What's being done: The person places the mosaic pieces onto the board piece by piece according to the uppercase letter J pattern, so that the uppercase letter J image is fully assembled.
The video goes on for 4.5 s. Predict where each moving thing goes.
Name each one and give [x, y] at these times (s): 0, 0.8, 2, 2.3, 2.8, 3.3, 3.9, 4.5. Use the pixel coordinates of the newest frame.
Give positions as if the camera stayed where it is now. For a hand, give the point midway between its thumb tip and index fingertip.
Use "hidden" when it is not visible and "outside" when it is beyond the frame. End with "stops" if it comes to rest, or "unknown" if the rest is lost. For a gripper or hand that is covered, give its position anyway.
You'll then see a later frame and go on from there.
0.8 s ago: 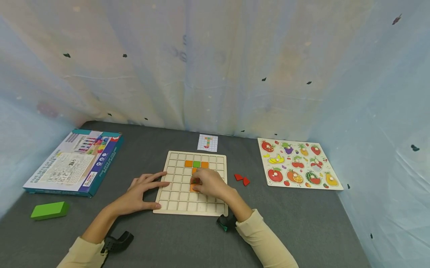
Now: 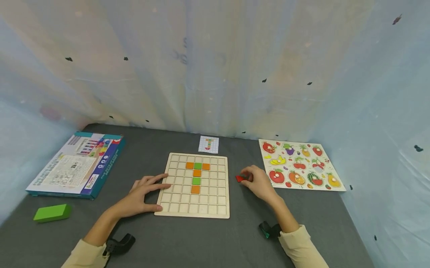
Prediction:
red quarter-circle mosaic piece: hidden [247, 182] [238, 183] [217, 191] [194, 198] stops
right hand: [237, 179] [243, 183] [233, 185] [212, 193] [191, 198] stops

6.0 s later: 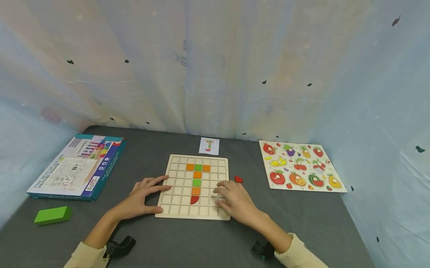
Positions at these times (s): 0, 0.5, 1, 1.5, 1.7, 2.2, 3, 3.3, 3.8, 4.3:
red quarter-circle mosaic piece: [239, 179] [239, 179] [237, 179] [238, 180] [238, 179] [213, 180] [187, 198] stops
right hand: [212, 198] [235, 181] [233, 180] [233, 182] [233, 180] [206, 181] [180, 199] stops

